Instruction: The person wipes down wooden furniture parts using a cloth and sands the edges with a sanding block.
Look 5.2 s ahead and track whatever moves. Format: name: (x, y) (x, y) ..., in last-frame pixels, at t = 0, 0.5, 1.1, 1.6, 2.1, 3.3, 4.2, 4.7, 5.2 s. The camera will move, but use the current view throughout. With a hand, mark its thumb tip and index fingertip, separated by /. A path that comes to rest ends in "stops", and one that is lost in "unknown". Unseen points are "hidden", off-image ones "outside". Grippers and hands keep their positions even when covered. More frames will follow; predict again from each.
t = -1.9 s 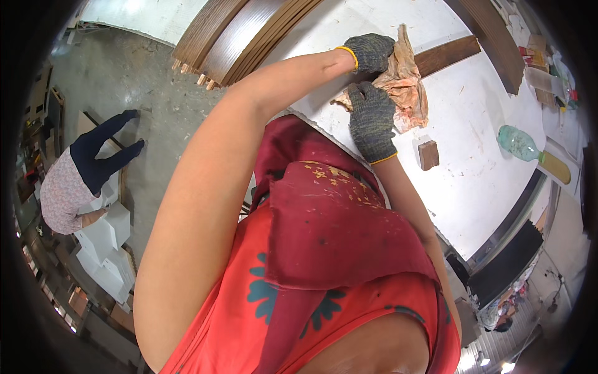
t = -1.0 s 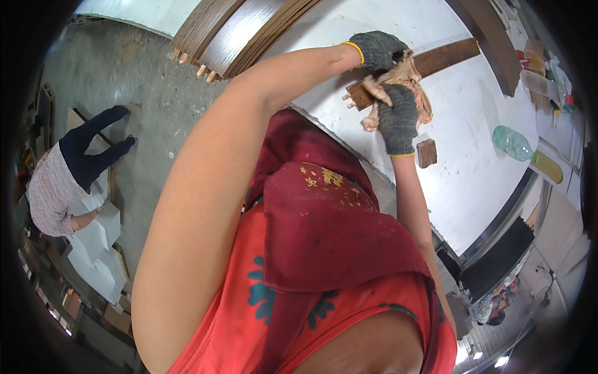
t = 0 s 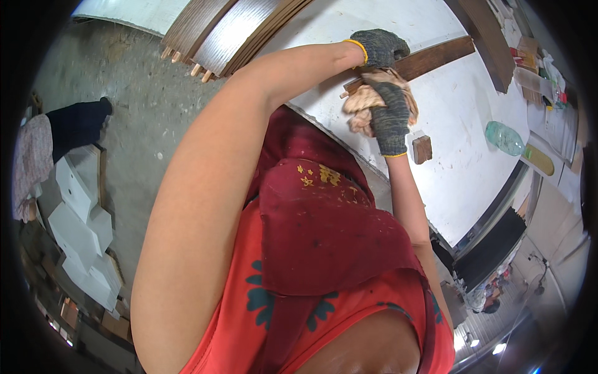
stained peach cloth: (372, 97) (381, 102) (391, 98) (355, 125) (360, 126) (455, 115) (463, 103) (456, 123) (457, 122)
dark wooden slat with dowels: (413, 65) (411, 66) (408, 64) (406, 67) (405, 65) (428, 57) (413, 80) (405, 0) outside
left hand: (390, 64)/(405, 51) (389, 69)/(404, 52) (387, 68)/(402, 50) (387, 67)/(401, 51) (389, 67)/(400, 50) (375, 100)/(384, 55) (342, 126)/(344, 86) (288, 107)/(298, 45) (242, 45)/outside
right hand: (368, 98)/(363, 83) (336, 119)/(332, 99) (362, 104)/(366, 79) (351, 129)/(350, 110) (331, 145)/(325, 127) (450, 125)/(456, 111) (467, 111)/(470, 105) (454, 133)/(460, 129) (454, 132)/(460, 128)

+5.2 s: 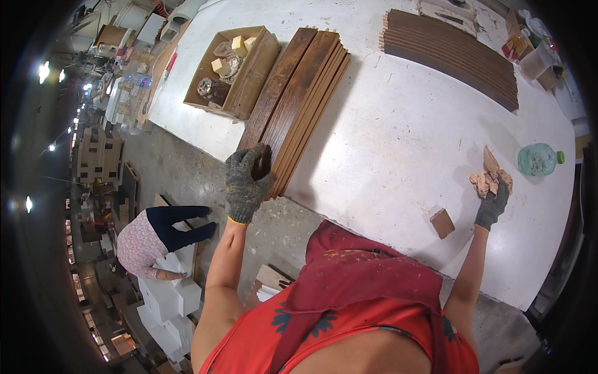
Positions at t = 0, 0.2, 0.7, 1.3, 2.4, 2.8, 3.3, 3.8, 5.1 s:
stained peach cloth: (490, 175) (490, 178) (512, 216) (515, 221) stops
brown sanding block: (442, 223) (442, 223) (442, 223) (442, 223) (442, 223) (456, 215) (511, 188) (528, 128) (493, 183)
dark wooden slat with dowels: (294, 95) (283, 103) stops
dark wooden slat with dowels: (453, 74) (453, 74) (453, 74) (442, 75) (384, 37) (373, 69) (415, 82) (433, 121) (424, 70)
left hand: (272, 179)/(259, 148) (276, 169)/(255, 135) (278, 159)/(252, 127) (325, 182)/(322, 153) (465, 92)/(481, 51) (429, 56)/(427, 11) (480, 98)/(497, 61) (476, 113)/(467, 59) (430, 69)/(441, 17)
right hand: (493, 186)/(499, 178) (494, 190)/(498, 181) (518, 226)/(525, 220) (513, 106)/(510, 104) (450, 232)/(468, 215) (464, 226)/(456, 206) (526, 213)/(505, 163) (477, 157)/(566, 102) (449, 207)/(514, 150)

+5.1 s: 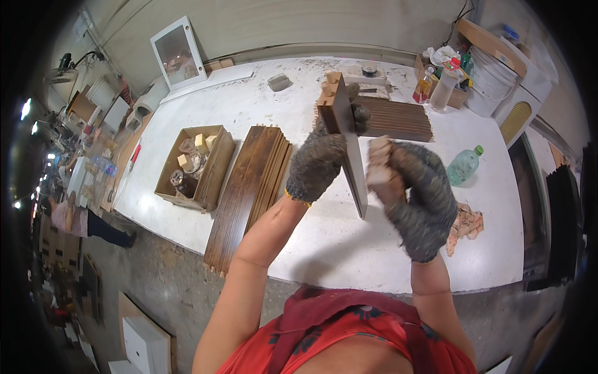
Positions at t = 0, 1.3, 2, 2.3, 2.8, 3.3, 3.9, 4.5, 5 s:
brown sanding block: (384, 171) (381, 93) (279, 192) (381, 105) (322, 113) (365, 205) (391, 164) (350, 75) (374, 184)
dark wooden slat with dowels: (349, 140) (359, 140) (348, 128) (342, 134) (336, 148) (312, 139) (328, 127) (352, 128) (337, 130)
left hand: (343, 136)/(349, 100) (372, 140)/(365, 124) (351, 140)/(355, 120) (307, 125)/(324, 105) (320, 125)/(317, 93) (295, 107)/(287, 93) (291, 87)/(290, 75) (324, 96)/(313, 73) (295, 91)/(291, 76)
right hand: (372, 200)/(391, 152) (379, 119)/(393, 79) (299, 225)/(282, 182) (365, 142)/(391, 89) (328, 143)/(326, 111) (369, 216)/(365, 200) (393, 176)/(396, 158) (362, 100)/(362, 68) (379, 195)/(375, 180)

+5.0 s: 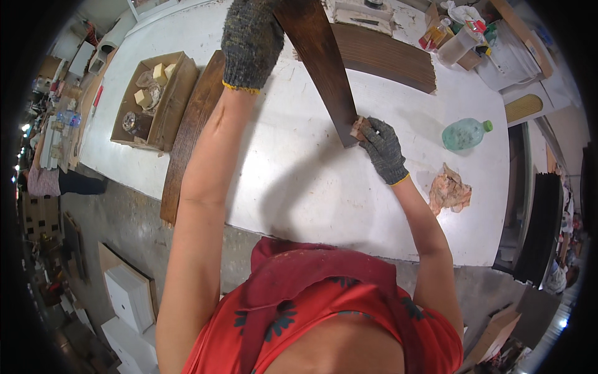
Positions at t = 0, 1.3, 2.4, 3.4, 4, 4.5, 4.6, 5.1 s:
brown sanding block: (360, 129) (387, 205) (343, 218) (348, 218) (342, 216) (373, 222) (374, 220) (339, 205)
dark wooden slat with dowels: (322, 61) (343, 143) (337, 159) (342, 153) (343, 154) (337, 153) (339, 152) (331, 144)
left hand: (268, 6)/outside (343, 147)/(348, 131) (334, 148)/(343, 144) (332, 143)/(355, 145) (334, 145)/(354, 148) (325, 136)/(353, 141) (326, 142)/(351, 143) (317, 158)/(336, 150)
right hand: (364, 142)/(361, 124) (387, 218)/(389, 198) (347, 233)/(343, 217) (345, 236)/(347, 212) (342, 235)/(341, 215) (370, 238)/(374, 219) (372, 236)/(380, 214) (334, 226)/(342, 204)

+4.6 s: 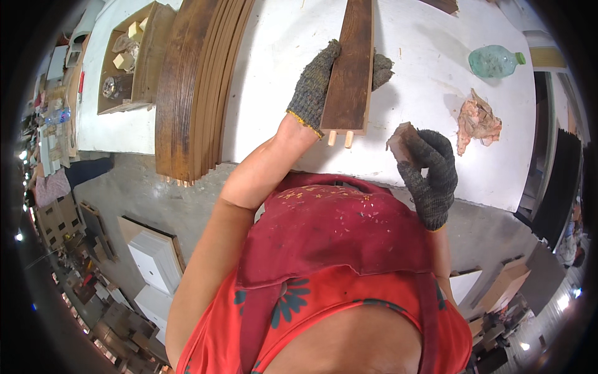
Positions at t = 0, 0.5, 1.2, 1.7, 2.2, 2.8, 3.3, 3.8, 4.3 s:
brown sanding block: (403, 144) (360, 124) (342, 129) (387, 151) (372, 146) (359, 50) (330, 141) (384, 109) (397, 115)
dark wooden slat with dowels: (353, 62) (340, 56) (336, 56) (325, 67) (315, 65) (323, 68) (327, 66) (318, 69) (175, 69)
left hand: (336, 50)/(367, 53) (326, 73)/(349, 62) (342, 83)/(356, 65) (329, 55)/(363, 54) (303, 61)/(329, 60) (310, 84)/(328, 79) (315, 101)/(326, 86) (290, 99)/(309, 94) (176, 132)/(155, 112)
right hand: (401, 164)/(410, 137) (356, 152)/(365, 122) (342, 155)/(338, 128) (383, 167)/(390, 146) (368, 167)/(377, 142) (359, 63)/(351, 50) (339, 162)/(322, 144) (391, 117)/(386, 98) (400, 119)/(401, 105)

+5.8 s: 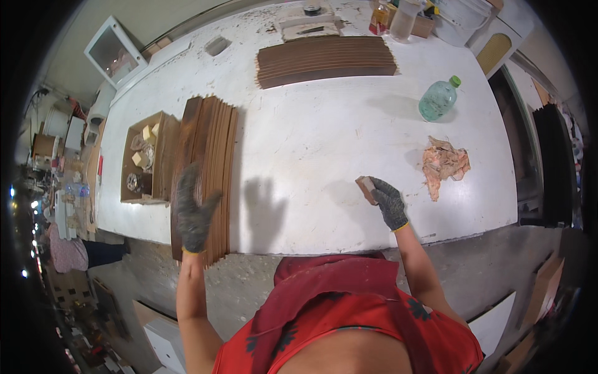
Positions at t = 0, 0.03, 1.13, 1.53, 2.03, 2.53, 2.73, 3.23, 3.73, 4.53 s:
brown sanding block: (366, 190) (366, 190) (372, 179) (370, 178) (433, 145) (416, 128) (414, 79) (415, 136) (424, 109) (431, 130)
dark wooden slat with dowels: (327, 75) (327, 75) (345, 85) (344, 111) (365, 94) (338, 119) (325, 120) (336, 115) (338, 116) (342, 110)
left hand: (217, 194)/(197, 168) (231, 188)/(214, 160) (345, 89)/(352, 72) (352, 108)/(356, 96) (362, 123)/(364, 85) (339, 149)/(334, 109) (329, 151)/(330, 112) (340, 150)/(332, 107) (339, 152)/(334, 111) (358, 145)/(336, 100)
right hand: (373, 191)/(369, 179) (375, 190)/(370, 179) (387, 178)/(363, 175) (382, 180)/(361, 176) (441, 156)/(432, 134) (394, 155)/(430, 124) (410, 110)/(425, 77) (394, 176)/(425, 133) (420, 135)/(431, 93) (425, 150)/(443, 110)

